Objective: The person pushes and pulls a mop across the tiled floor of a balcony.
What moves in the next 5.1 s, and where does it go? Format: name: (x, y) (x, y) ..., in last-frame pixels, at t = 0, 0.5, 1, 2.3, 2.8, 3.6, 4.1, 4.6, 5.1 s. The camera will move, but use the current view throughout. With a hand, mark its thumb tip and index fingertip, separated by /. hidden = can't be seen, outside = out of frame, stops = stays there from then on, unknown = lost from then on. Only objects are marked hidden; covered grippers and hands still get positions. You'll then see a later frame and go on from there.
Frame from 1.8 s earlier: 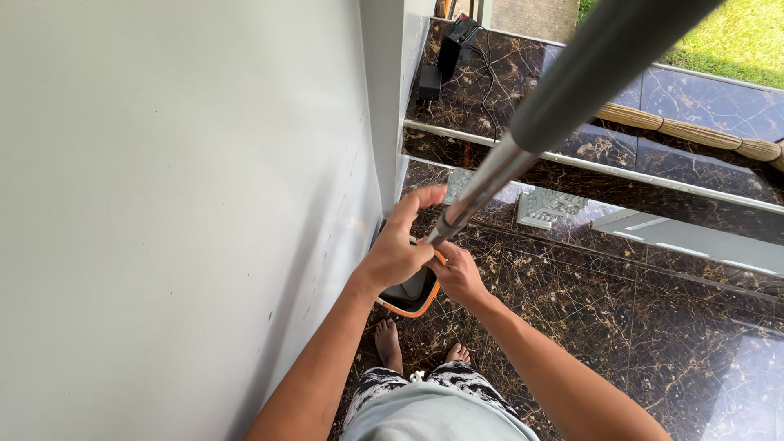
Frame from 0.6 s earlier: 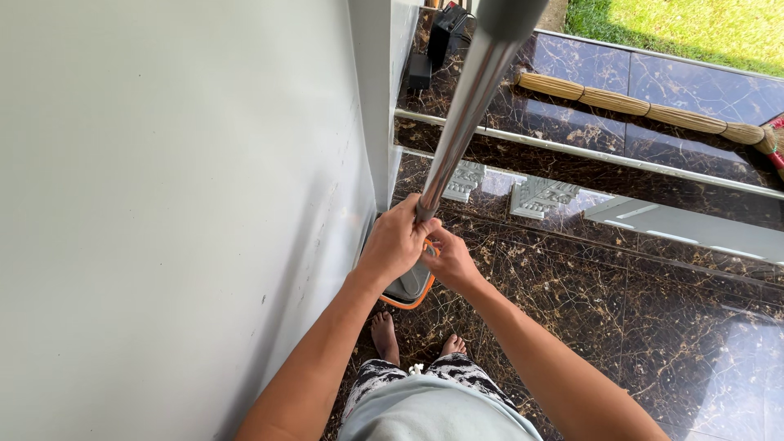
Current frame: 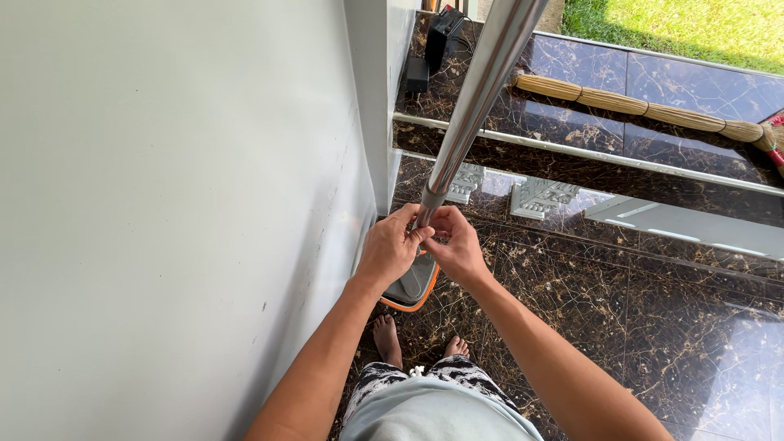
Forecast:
flat mop with steel pole and gray square head: (432, 198) (494, 175) (531, 143) (464, 105) (572, 124) outside outside outside outside
left hand: (432, 229)/(423, 218) (487, 208)/(488, 199) (513, 168)/(519, 159) (449, 126)/(451, 113) (547, 145)/(556, 129) outside outside outside outside
right hand: (421, 235)/(429, 218) (448, 243)/(460, 243) (471, 208)/(481, 202) (419, 173)/(427, 170) (505, 183)/(515, 169) outside/(783, 257) outside outside outside

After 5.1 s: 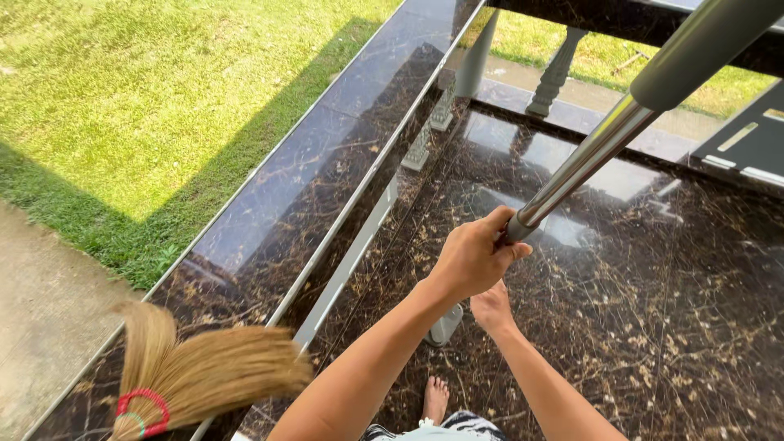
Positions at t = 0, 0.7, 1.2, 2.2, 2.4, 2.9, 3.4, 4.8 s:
flat mop with steel pole and gray square head: (519, 228) (536, 179) (557, 111) (520, 117) (508, 140) (478, 186) (490, 168) (451, 172)
left hand: (530, 249)/(513, 227) (558, 183)/(555, 159) (559, 101)/(557, 81) (559, 138)/(547, 126) (537, 185)/(519, 180) (503, 238)/(499, 229) (507, 212)/(509, 205) (464, 215)/(469, 205)
right hand: (471, 276)/(470, 263) (498, 223)/(493, 212) (514, 152)/(514, 146) (516, 163)/(515, 152) (490, 178)/(489, 170) (450, 231)/(463, 231) (460, 213)/(474, 218) (414, 217)/(436, 210)

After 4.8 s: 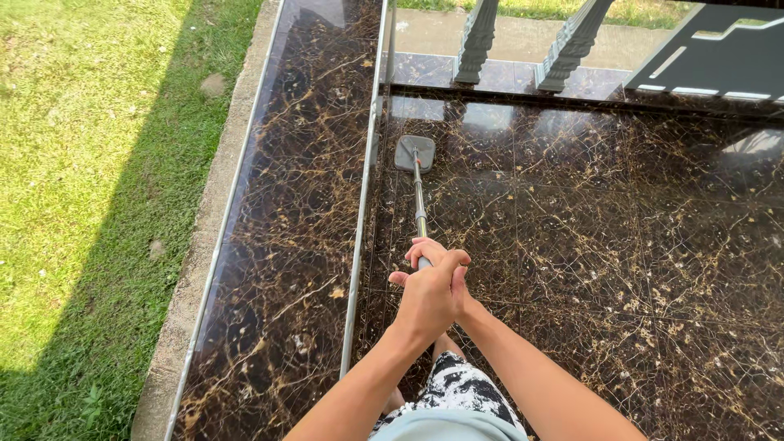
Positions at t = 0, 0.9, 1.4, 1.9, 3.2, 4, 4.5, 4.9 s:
flat mop with steel pole and gray square head: (420, 214) (407, 153) (411, 130) (410, 188) (408, 155) (463, 212) (516, 276) (532, 192)
left hand: (463, 273)/(465, 259) (445, 202)/(448, 190) (448, 177)/(450, 167) (447, 246)/(449, 236) (440, 209)/(444, 200) (510, 281)/(514, 271) (576, 380)/(578, 370) (573, 269)/(587, 263)
right hand: (391, 280)/(417, 264) (384, 208)/(404, 203) (388, 195)/(409, 177) (382, 258)/(409, 240) (392, 218)/(407, 209) (437, 274)/(464, 268) (477, 323)/(505, 324) (504, 249)/(524, 246)

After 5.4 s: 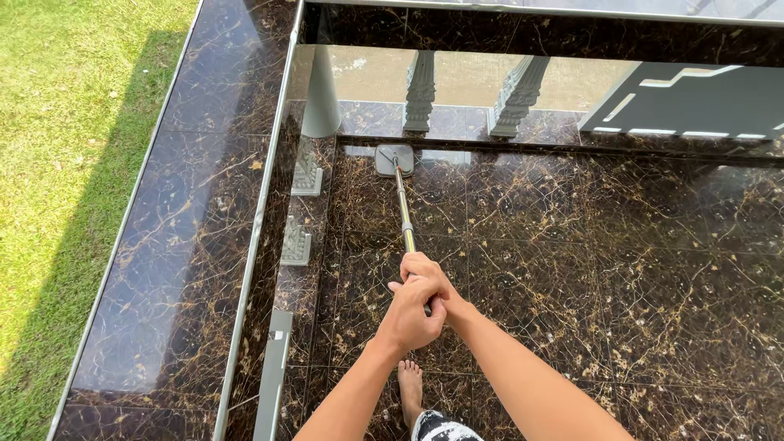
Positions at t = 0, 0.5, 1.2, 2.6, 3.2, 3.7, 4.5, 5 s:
flat mop with steel pole and gray square head: (407, 227) (427, 272) (423, 404) (450, 226) (470, 283) (494, 408) (505, 239) (487, 231)
left hand: (438, 302)/(443, 297) (466, 345)/(469, 338) outside (483, 294)/(492, 290) (510, 352)/(513, 346) outside (547, 308)/(557, 295) (525, 294)/(528, 283)
right hand: (392, 287)/(415, 277) (404, 328)/(432, 320) outside (432, 278)/(452, 273) (442, 333)/(470, 329) outside (480, 293)/(505, 288) (464, 287)/(494, 281)

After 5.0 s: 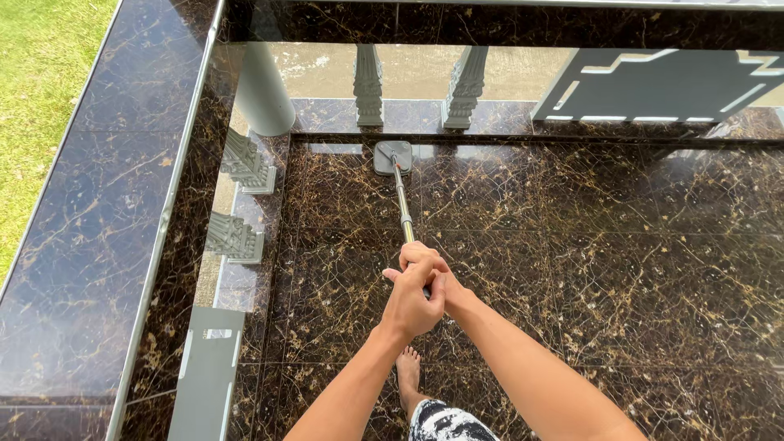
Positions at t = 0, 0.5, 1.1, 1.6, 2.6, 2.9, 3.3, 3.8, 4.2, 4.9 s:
flat mop with steel pole and gray square head: (405, 219) (423, 339) (432, 381) (450, 268) (470, 272) (491, 360) (485, 370) (495, 241) (510, 210) (532, 355)
left hand: (440, 280)/(443, 269) (469, 421)/(469, 408) outside (491, 339)/(497, 329) (511, 327)/(513, 318) outside/(553, 440) outside (553, 308)/(554, 297) (569, 265)/(567, 256) outside/(603, 433)
right hand: (387, 276)/(417, 269) (398, 387)/(428, 380) (406, 427)/(438, 422) (428, 322)/(452, 317) (444, 326)/(471, 315) (454, 405)/(486, 396) (455, 411)/(483, 410) (472, 298)/(494, 290) (485, 268)/(510, 258) (497, 409)/(528, 403)

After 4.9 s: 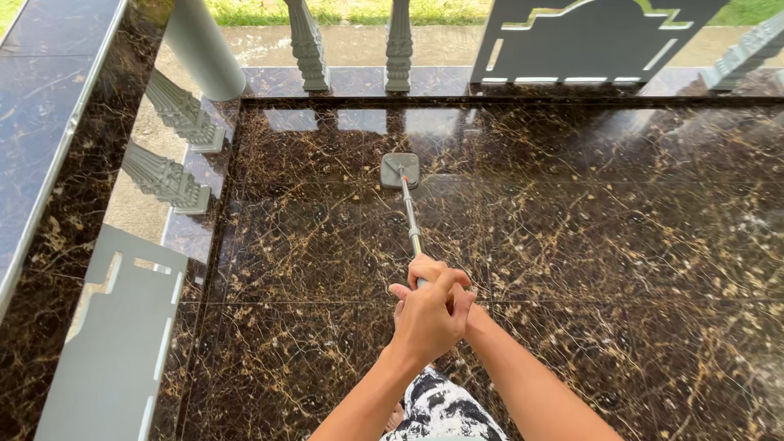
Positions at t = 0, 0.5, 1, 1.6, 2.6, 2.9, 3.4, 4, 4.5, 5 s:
flat mop with steel pole and gray square head: (414, 232) (416, 246) (424, 135) (433, 145) (449, 239) (466, 174) (470, 130) (501, 210) (503, 251) (510, 150)
left hand: (469, 295)/(463, 284) (466, 313)/(465, 303) (462, 178)/(464, 170) (475, 189)/(475, 182) (503, 299)/(501, 290) (510, 219)/(510, 210) (517, 168)/(516, 159) (565, 262)/(555, 250) (576, 314)/(566, 304) (564, 187)/(561, 181)
right hand: (392, 289)/(420, 283) (395, 305)/(423, 299) (406, 195)/(428, 184) (417, 207)/(443, 196) (423, 297)/(453, 294) (443, 238)/(467, 229) (453, 189)/(474, 177) (476, 264)/(502, 259) (474, 309)/(502, 304) (486, 208)/(509, 201)

